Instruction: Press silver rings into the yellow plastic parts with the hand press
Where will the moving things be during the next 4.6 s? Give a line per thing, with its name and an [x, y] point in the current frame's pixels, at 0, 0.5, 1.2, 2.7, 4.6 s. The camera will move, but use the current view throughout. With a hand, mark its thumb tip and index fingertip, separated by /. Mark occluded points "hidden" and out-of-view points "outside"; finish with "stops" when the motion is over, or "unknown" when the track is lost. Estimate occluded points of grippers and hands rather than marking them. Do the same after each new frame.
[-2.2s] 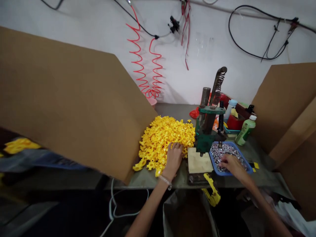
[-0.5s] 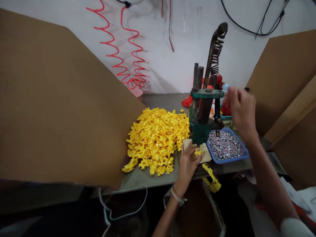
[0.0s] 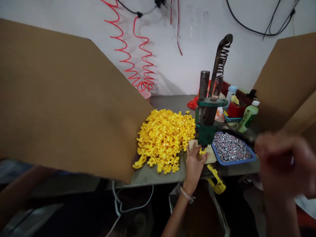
black press lever with red knob: [224, 104] [225, 103] [225, 103] [225, 103] [239, 113]
yellow plastic part: hidden hidden [205, 155] [205, 177] hidden
left hand: [205, 152]/[203, 145] [179, 148]/[179, 140] [205, 158]/[206, 154] [196, 162]/[196, 149] [203, 153]/[196, 144]

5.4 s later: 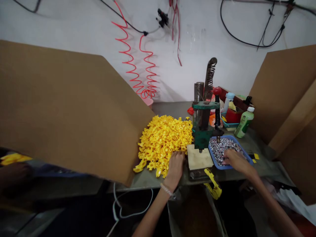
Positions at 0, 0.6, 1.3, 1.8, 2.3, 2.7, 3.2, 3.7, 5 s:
black press lever with red knob: [217, 111] [217, 111] [217, 111] [217, 111] [227, 122] [241, 138] [218, 111] stops
yellow plastic part: hidden hidden [195, 158] [198, 158] [200, 154] [199, 153] hidden hidden hidden
yellow plastic part: hidden hidden hidden hidden hidden hidden hidden [183, 167] [199, 159]
left hand: [179, 158]/[184, 155] [181, 155]/[184, 148] [197, 162]/[196, 154] [199, 162]/[199, 152] [201, 159]/[201, 150] [203, 160]/[202, 152] [172, 170]/[178, 167] [184, 169]/[187, 163] [202, 162]/[202, 154]

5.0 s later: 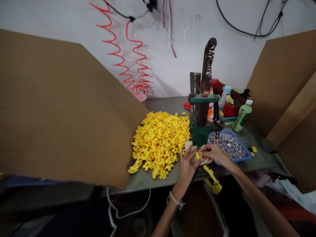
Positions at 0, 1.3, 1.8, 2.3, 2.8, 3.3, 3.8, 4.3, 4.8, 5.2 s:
black press lever with red knob: [216, 105] [216, 105] [240, 145] [216, 106] stops
yellow plastic part: hidden hidden hidden hidden [194, 156] [197, 156] [199, 154] [198, 151] [199, 170] hidden
left hand: [201, 158]/[200, 150] [203, 154]/[200, 148] [202, 155]/[199, 148] [174, 160]/[177, 156] [192, 163]/[197, 160] [200, 159]/[194, 152] [202, 156]/[196, 149] [201, 153]/[194, 148] [195, 168]/[197, 153] [172, 164]/[177, 162]
right hand: [199, 153]/[201, 154] [228, 73]/[223, 89] [279, 140]/[250, 158] unknown

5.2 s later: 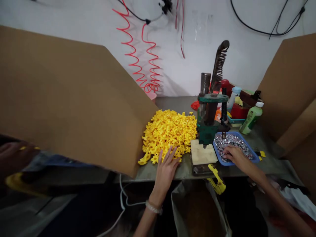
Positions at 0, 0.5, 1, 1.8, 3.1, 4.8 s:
black press lever with red knob: [224, 107] [224, 107] [224, 107] hidden [225, 106] [247, 110]
yellow plastic part: hidden hidden hidden hidden [197, 151] [204, 159]
left hand: [178, 161]/[182, 159] [203, 162]/[210, 152] [207, 158]/[203, 148] [207, 154]/[202, 146] [198, 155]/[197, 148] [202, 165]/[205, 153]
right hand: [224, 156]/[223, 156] [225, 150]/[220, 149] [215, 159]/[204, 155] unknown

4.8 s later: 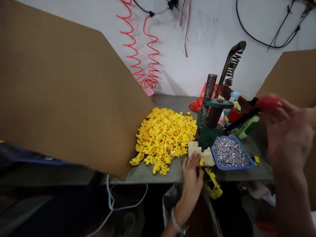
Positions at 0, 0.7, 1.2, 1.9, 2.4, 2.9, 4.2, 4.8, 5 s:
black press lever with red knob: [249, 115] [226, 109] [226, 109] [226, 109] [226, 109] [249, 154] [227, 108] [227, 108] [224, 108]
yellow plastic part: hidden [165, 169] [177, 158] [201, 156] [201, 153] [201, 156] hidden hidden hidden
left hand: [199, 167]/[202, 155] [160, 168]/[157, 165] [179, 160]/[174, 154] [206, 161]/[204, 152] [204, 157]/[202, 150] [206, 156]/[203, 150] [206, 159]/[204, 151] [204, 156]/[202, 149] [203, 156]/[201, 149]
right hand: [303, 113]/[268, 106] [222, 157]/[221, 158] [227, 158]/[223, 159] [203, 154]/[205, 157] [241, 79]/[243, 83] [297, 150]/[270, 165] [205, 151]/[203, 153] [245, 84]/[233, 102] [223, 68]/[221, 77]

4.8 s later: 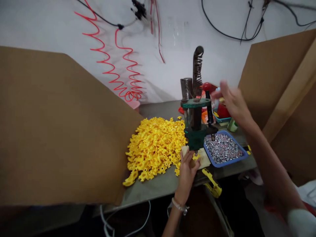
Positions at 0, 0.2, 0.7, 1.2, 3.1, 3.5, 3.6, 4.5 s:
black press lever with red knob: [209, 108] [209, 107] [221, 113] [207, 107] [210, 105] [238, 150] [248, 134] [209, 106]
yellow plastic part: [196, 157] [197, 157] [197, 172] hidden hidden hidden hidden hidden
yellow plastic part: hidden hidden hidden [180, 170] [198, 156] [199, 158] [196, 156] hidden
left hand: [200, 159]/[197, 152] [199, 159]/[197, 152] [197, 172]/[195, 161] [181, 171]/[180, 168] [202, 157]/[198, 151] [202, 156]/[199, 151] [203, 159]/[199, 153] [181, 166]/[181, 162]
right hand: [218, 84]/[212, 101] [198, 71]/[198, 79] [260, 110]/[241, 102] [217, 154]/[216, 154] [199, 73]/[200, 76] [266, 139]/[255, 131] [278, 126]/[258, 115] [212, 148]/[211, 149]

